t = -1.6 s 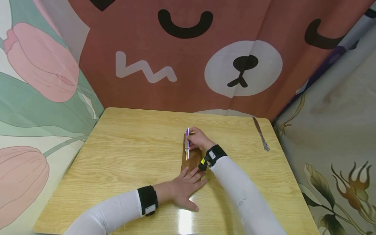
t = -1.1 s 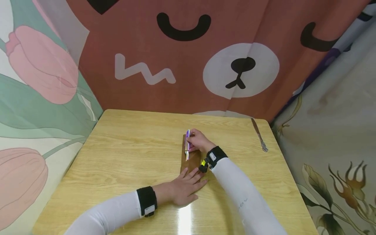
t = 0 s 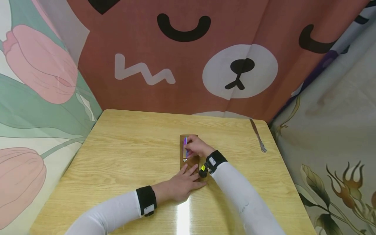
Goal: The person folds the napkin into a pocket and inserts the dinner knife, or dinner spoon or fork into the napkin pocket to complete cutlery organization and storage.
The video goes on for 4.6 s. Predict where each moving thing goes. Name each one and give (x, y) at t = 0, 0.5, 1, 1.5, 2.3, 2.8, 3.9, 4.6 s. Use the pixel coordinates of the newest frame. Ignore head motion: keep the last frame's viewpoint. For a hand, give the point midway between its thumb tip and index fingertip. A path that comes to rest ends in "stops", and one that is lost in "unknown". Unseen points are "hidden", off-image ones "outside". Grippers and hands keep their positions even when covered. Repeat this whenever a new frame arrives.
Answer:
right hand: (186, 145) (186, 147) (187, 149) (186, 150) (190, 153) (192, 151) (190, 157) (231, 131)

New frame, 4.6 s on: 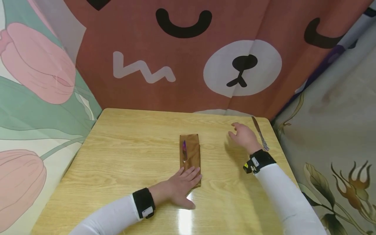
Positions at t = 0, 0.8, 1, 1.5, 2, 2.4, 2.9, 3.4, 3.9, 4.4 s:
silver dinner knife: (260, 134) (261, 135) (261, 135) (260, 135) (257, 138) (257, 139) (259, 138) (254, 136) (242, 121) (221, 122)
right hand: (232, 129) (262, 143) (263, 143) (262, 143) (260, 146) (260, 148) (263, 146) (258, 139) (242, 126) (220, 126)

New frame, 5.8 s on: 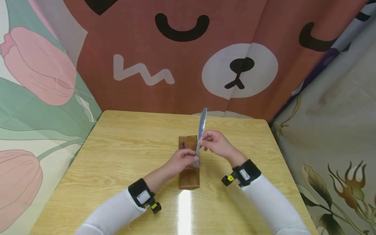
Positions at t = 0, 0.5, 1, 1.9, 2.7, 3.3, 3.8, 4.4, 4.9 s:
silver dinner knife: (200, 139) (197, 144) (198, 146) (199, 148) (199, 149) (201, 137) (196, 125) (191, 128) (191, 132)
left hand: (200, 157) (200, 159) (200, 161) (202, 164) (203, 167) (203, 189) unknown
right hand: (201, 142) (199, 146) (200, 141) (203, 127) (204, 129) (205, 116) (198, 106) (194, 110) (193, 115)

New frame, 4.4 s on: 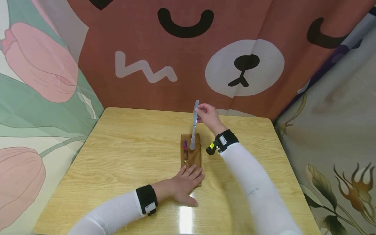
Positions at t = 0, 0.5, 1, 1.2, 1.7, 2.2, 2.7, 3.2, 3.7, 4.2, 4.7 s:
silver dinner knife: (194, 127) (193, 130) (194, 135) (194, 138) (194, 144) (194, 147) stops
right hand: (197, 109) (196, 113) (196, 119) (196, 122) (196, 128) (195, 134) (196, 138) (197, 139) (197, 143) stops

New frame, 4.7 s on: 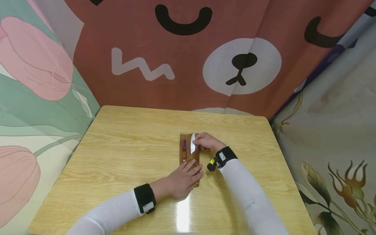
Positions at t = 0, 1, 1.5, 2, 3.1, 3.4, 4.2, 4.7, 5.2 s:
right hand: (196, 144) (197, 145) (196, 150) (199, 147) (196, 153) stops

